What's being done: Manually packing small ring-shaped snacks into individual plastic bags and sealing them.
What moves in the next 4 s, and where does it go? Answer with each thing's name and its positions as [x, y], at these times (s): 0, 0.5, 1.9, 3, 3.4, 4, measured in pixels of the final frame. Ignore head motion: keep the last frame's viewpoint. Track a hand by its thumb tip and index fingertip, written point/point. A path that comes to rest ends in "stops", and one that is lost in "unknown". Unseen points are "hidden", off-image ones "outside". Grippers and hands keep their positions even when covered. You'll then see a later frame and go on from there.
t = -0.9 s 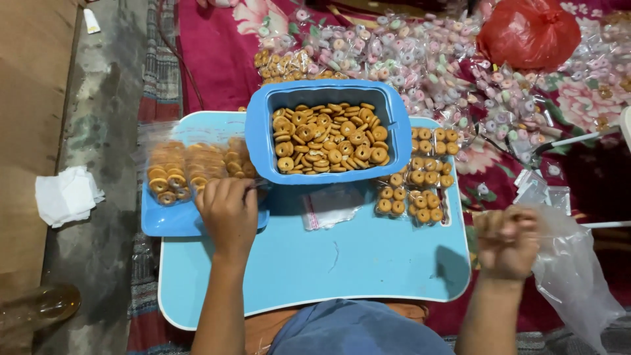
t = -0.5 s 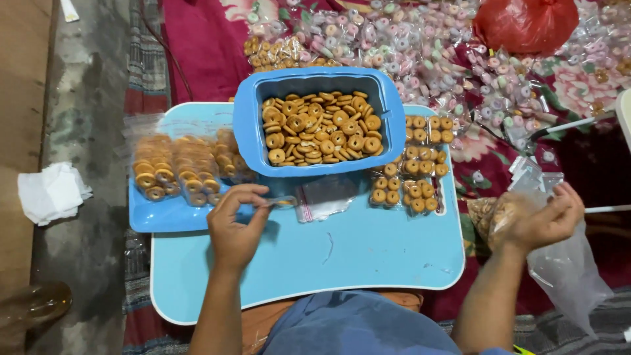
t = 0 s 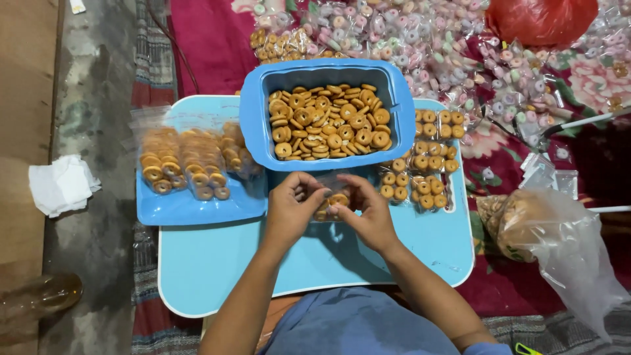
small clear bag of ring biscuits: [332, 204] [335, 208] [347, 220] [336, 217] [349, 228] [326, 212]
left hand: [326, 189]/[317, 184] [335, 200]/[333, 183] [347, 219]/[354, 203] [333, 211]/[335, 194] [347, 220]/[345, 200] [322, 210]/[322, 192]
right hand: [331, 208]/[341, 171] [350, 196]/[359, 179] [466, 171]/[462, 170] [470, 213]/[468, 205] [376, 228]/[367, 228] [511, 246]/[509, 210]

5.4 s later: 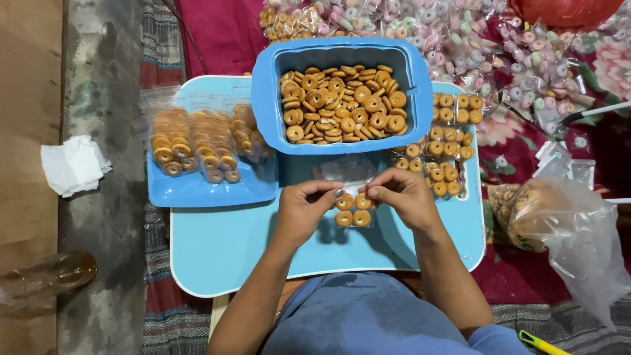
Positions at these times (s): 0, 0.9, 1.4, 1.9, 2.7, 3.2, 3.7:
small clear bag of ring biscuits: [353, 207] [365, 206] [366, 206] [373, 204] [370, 196] [370, 196] [363, 201]
left hand: [341, 192]/[341, 184] [340, 199]/[352, 195] [345, 199]/[353, 198] [352, 199]/[364, 204] [365, 195]/[356, 173] [364, 200]/[360, 193] [360, 198]/[349, 170]
right hand: [368, 192]/[369, 183] [383, 191]/[383, 182] [391, 191]/[388, 189] [400, 187]/[388, 200] [378, 206]/[397, 186] [378, 204]/[382, 195] [373, 197]/[382, 176]

